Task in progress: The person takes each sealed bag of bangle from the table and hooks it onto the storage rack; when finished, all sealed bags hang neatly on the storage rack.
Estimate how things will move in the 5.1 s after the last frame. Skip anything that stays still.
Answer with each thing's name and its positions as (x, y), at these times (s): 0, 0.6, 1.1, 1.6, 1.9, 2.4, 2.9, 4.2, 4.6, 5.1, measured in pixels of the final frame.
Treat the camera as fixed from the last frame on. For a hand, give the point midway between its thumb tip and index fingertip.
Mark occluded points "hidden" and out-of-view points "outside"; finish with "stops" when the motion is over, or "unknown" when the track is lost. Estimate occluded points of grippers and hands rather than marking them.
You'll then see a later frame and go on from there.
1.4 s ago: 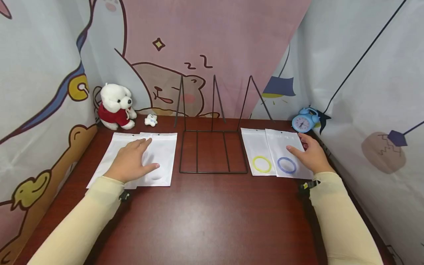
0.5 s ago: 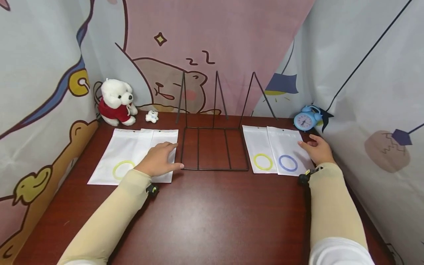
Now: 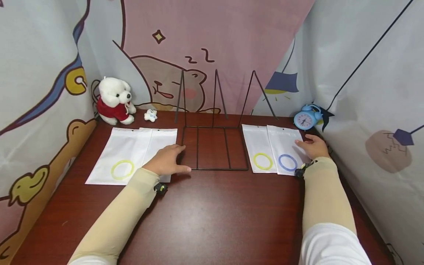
white sealed bag with blue bangle: (288, 151) (288, 151) (287, 149) (286, 148) (286, 146) (288, 146) (289, 143) (275, 137) (274, 140) (275, 144)
right hand: (308, 138) (306, 143) (305, 142) (306, 140) (306, 135) (307, 129) (303, 121) (298, 120) (296, 124) (301, 130)

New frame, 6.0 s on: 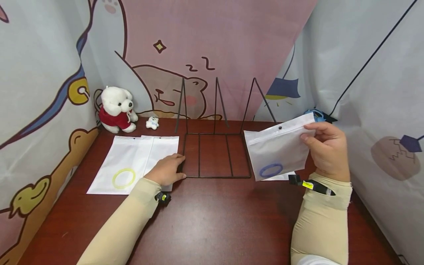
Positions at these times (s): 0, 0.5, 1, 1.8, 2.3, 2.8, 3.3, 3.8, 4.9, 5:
white sealed bag with blue bangle: (279, 148) (275, 148) (270, 144) (265, 129) (261, 120) (256, 112) (255, 108) (255, 106) stops
right hand: (308, 130) (301, 129) (295, 124) (288, 108) (283, 99) (278, 91) (275, 87) (277, 86) (284, 129) (282, 134)

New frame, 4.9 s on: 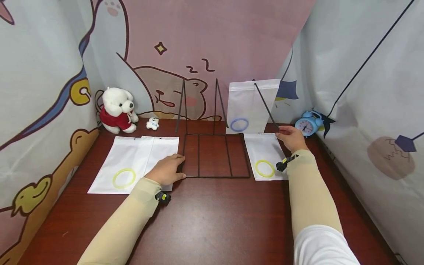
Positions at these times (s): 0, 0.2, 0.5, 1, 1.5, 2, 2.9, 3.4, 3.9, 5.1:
white sealed bag with yellow bangle: (264, 156) (264, 156) (264, 156) (264, 156) (264, 156) (264, 156) (264, 156) (264, 156) (269, 158) (274, 159)
right hand: (283, 130) (281, 135) (279, 139) (277, 141) (277, 140) (277, 140) (278, 141) (277, 140) (283, 138) (285, 132)

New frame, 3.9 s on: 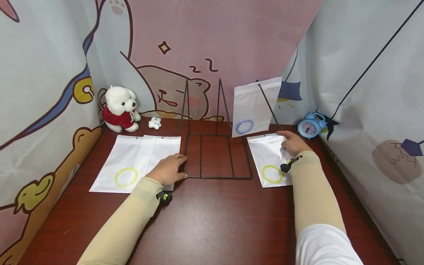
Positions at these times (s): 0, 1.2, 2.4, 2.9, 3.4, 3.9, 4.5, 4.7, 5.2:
white sealed bag with yellow bangle: (272, 159) (277, 161) (258, 158) (244, 162) (238, 156) (236, 148) (231, 135) (230, 130) (226, 118)
right hand: (285, 140) (288, 134) (278, 140) (263, 145) (258, 135) (253, 128) (247, 113) (245, 108) (242, 96)

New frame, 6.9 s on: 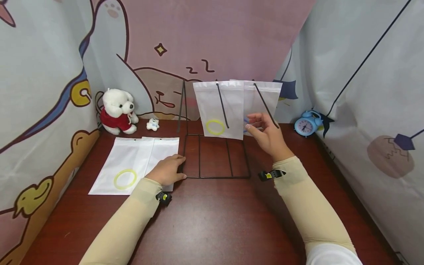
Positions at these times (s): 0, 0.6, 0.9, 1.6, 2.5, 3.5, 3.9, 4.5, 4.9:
white sealed bag with yellow bangle: (122, 166) (122, 166) (122, 166) (122, 166) (122, 166) (129, 165) (129, 164) (129, 163) (132, 160)
left hand: (190, 166) (190, 166) (190, 166) (183, 158) (125, 151) (122, 156) (119, 153) (118, 148) (123, 138)
right hand: (252, 121) (257, 152) (256, 161) (252, 166) stops

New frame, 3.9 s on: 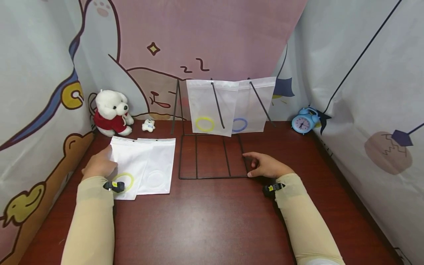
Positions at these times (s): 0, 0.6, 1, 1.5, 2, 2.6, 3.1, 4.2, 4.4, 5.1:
white sealed bag with yellow bangle: (124, 167) (123, 166) (126, 163) (133, 155) (144, 149) (158, 154) (161, 161) (164, 154) (166, 154) (170, 151)
left hand: (114, 155) (112, 150) (117, 140) (118, 132) (126, 131) (143, 140) (144, 146) (147, 138) (150, 139) (154, 134)

